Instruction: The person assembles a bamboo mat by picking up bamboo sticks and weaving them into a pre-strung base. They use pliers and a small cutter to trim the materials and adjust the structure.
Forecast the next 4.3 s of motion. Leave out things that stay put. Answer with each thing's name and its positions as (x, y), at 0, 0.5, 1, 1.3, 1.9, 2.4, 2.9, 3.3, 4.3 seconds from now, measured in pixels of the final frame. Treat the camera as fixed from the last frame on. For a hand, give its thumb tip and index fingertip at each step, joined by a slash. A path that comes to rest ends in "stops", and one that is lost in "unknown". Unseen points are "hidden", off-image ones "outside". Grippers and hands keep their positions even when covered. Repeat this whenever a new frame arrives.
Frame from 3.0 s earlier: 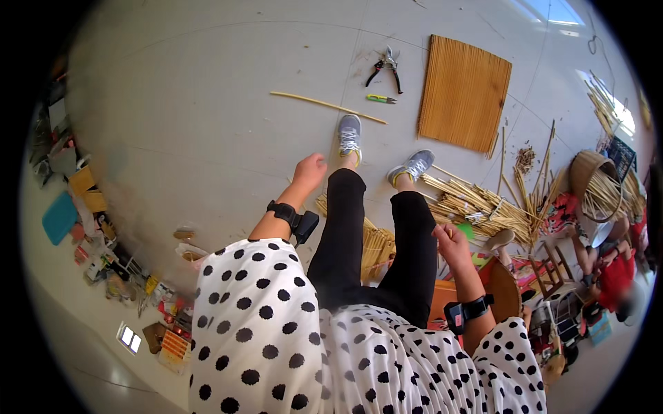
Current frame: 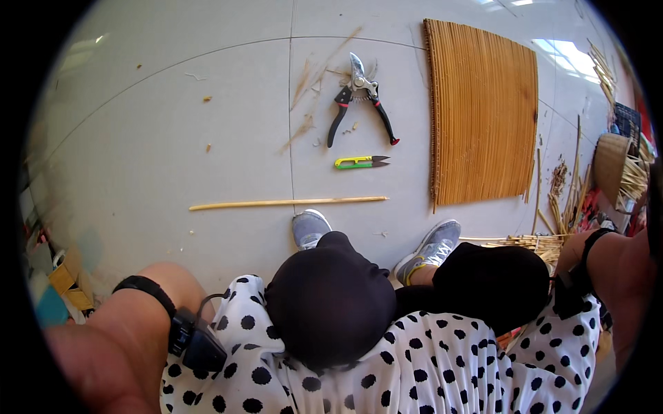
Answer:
short bamboo piece: hidden hidden hidden (508, 96) (458, 122) (459, 123) (479, 133) (491, 145) hidden
wispy bamboo fibres: (311, 91) (311, 91) (311, 91) (311, 91) (311, 91) (311, 90) (321, 78) (290, 66) (290, 66)

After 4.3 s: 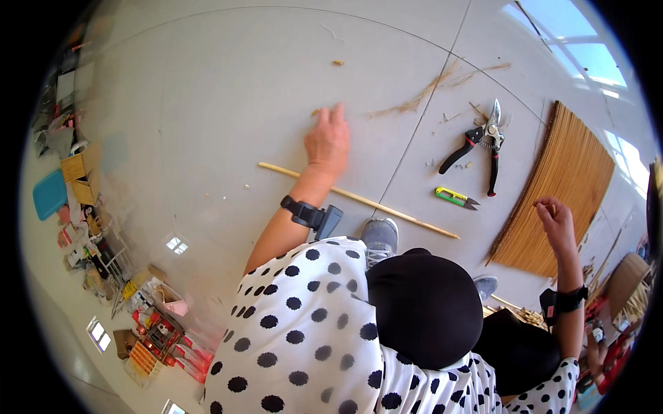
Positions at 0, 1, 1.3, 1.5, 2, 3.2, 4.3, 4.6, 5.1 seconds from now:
black and red pruning shears: (486, 140) (483, 133) (478, 120) (472, 116) (488, 106) stops
woven bamboo mat: (559, 191) (559, 191) (559, 191) (559, 191) (559, 191) (556, 234) (592, 221) (594, 217) (599, 205)
left hand: (343, 125)/(338, 108) (447, 154)/(458, 127) (435, 135)/(449, 108) (427, 125)/(438, 97) (420, 143)/(434, 127) (432, 215)/(438, 211) (412, 182)/(411, 181) stops
right hand: (538, 204)/(537, 209) (534, 206)/(531, 208) (543, 211)/(539, 214) (553, 219)/(548, 223) (511, 271)/(508, 275) (524, 248)/(519, 254) (564, 261)/(557, 266) (566, 258)/(559, 265) (566, 254)/(559, 260)

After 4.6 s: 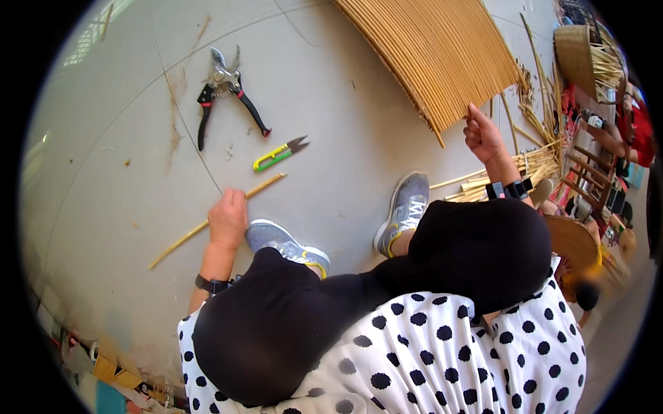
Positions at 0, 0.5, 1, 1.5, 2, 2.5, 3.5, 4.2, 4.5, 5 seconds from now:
long bamboo stick: (213, 219) (213, 219) (213, 219) (194, 225) (196, 225) (196, 225) (196, 225) (196, 225) (196, 225) (180, 243)
woven bamboo mat: (436, 41) (429, 23) (401, 8) (377, 14) stops
left hand: (242, 201)/(240, 202) (242, 202)/(243, 201) (257, 200)/(257, 197) (227, 203)/(225, 201) (176, 182)/(170, 178) outside (195, 50)/(198, 43) (176, 156)/(189, 164) (216, 167)/(223, 167) (207, 229)/(200, 219)
right hand: (471, 104)/(471, 116) (469, 100)/(468, 112) (440, 105)/(439, 114) (437, 114)/(435, 118) (434, 116)/(433, 121) (502, 93)/(497, 94) (492, 74)/(478, 75) (329, 60)/(290, 145) (332, 80)/(316, 110) (335, 83)/(334, 94)

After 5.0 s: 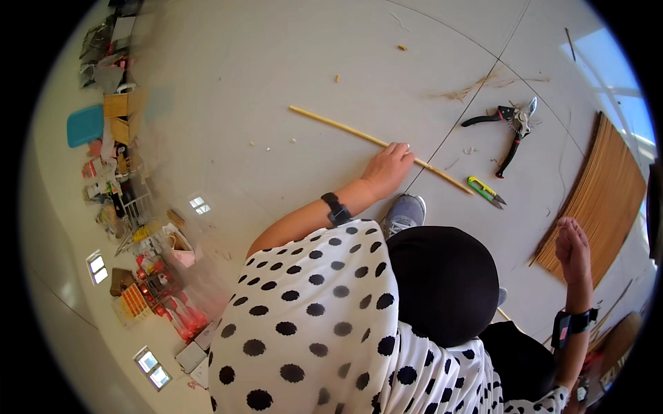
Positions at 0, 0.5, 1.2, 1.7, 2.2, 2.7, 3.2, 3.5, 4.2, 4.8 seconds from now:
long bamboo stick: (383, 144) (388, 151) (335, 117) (357, 105) stops
left hand: (407, 164)/(412, 154) (399, 157)/(401, 153) (341, 114)/(340, 112) (392, 182)/(395, 176) (417, 172)/(423, 167) (438, 168)/(438, 162) (455, 173)/(456, 170) (461, 174)/(466, 174) (451, 154)/(447, 156) (436, 155)/(444, 143)
right hand: (569, 220)/(561, 223) (568, 210)/(566, 216) (571, 205)/(572, 211) (571, 219)/(575, 225) (528, 298)/(531, 300) (512, 290)/(514, 292) (529, 283)/(529, 286) (526, 286)/(526, 290) (527, 282)/(527, 284) (525, 287)/(525, 290)

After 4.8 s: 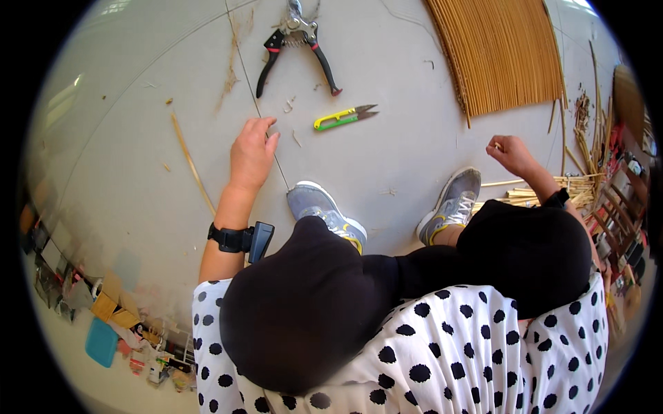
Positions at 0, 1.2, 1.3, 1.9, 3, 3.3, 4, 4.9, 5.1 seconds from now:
black and red pruning shears: (295, 38) (224, 132) (224, 135) (231, 132) stops
wispy bamboo fibres: (232, 57) (232, 57) (232, 57) (232, 57) (241, 33) (237, 40) (221, 59) stops
left hand: (278, 136)/(274, 121) (226, 158)/(215, 155) (225, 162)/(214, 159) (225, 157)/(213, 152) (271, 71)/(266, 67) (271, 94)/(274, 90) (220, 74)/(222, 72) (328, 133)/(328, 123) (321, 130)/(322, 119)
right hand: (489, 151)/(494, 152) (490, 160)/(494, 162) (489, 159)/(493, 161) (487, 153)/(490, 154) (480, 131)/(480, 140) (477, 129)/(477, 138) (479, 128)/(480, 136) (476, 130)/(475, 139) (481, 132)/(480, 140)

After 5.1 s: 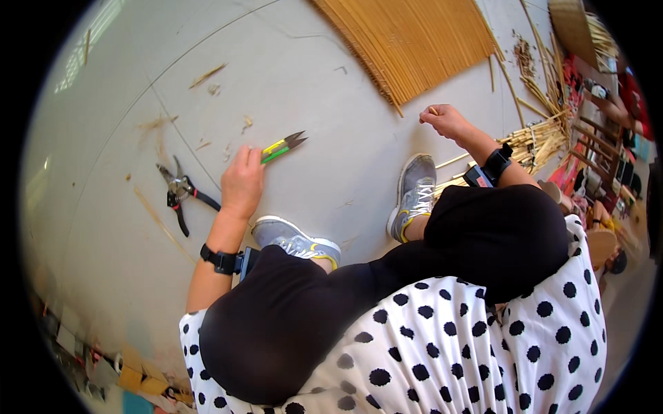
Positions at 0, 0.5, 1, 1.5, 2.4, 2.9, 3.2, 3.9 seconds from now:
woven bamboo mat: (409, 33) (409, 33) (409, 33) (409, 33) (397, 30) (398, 30) (395, 31) (391, 31)
short bamboo piece: hidden hidden hidden (460, 91) (435, 97) (430, 91) (427, 92) (424, 97)
left hand: (262, 165)/(259, 155) (214, 132)/(217, 111) (341, 35)/(334, 35) (353, 99)/(341, 99) (396, 106)/(401, 89) (405, 106)/(409, 87) (403, 104)/(408, 88) (404, 96)/(403, 74)
right hand: (420, 115)/(422, 124) (434, 128)/(432, 134) (442, 102)/(435, 105) (450, 83)/(440, 83) (419, 91)/(414, 98) (411, 83)/(415, 94) (405, 87)/(418, 99) (403, 92)/(405, 102)

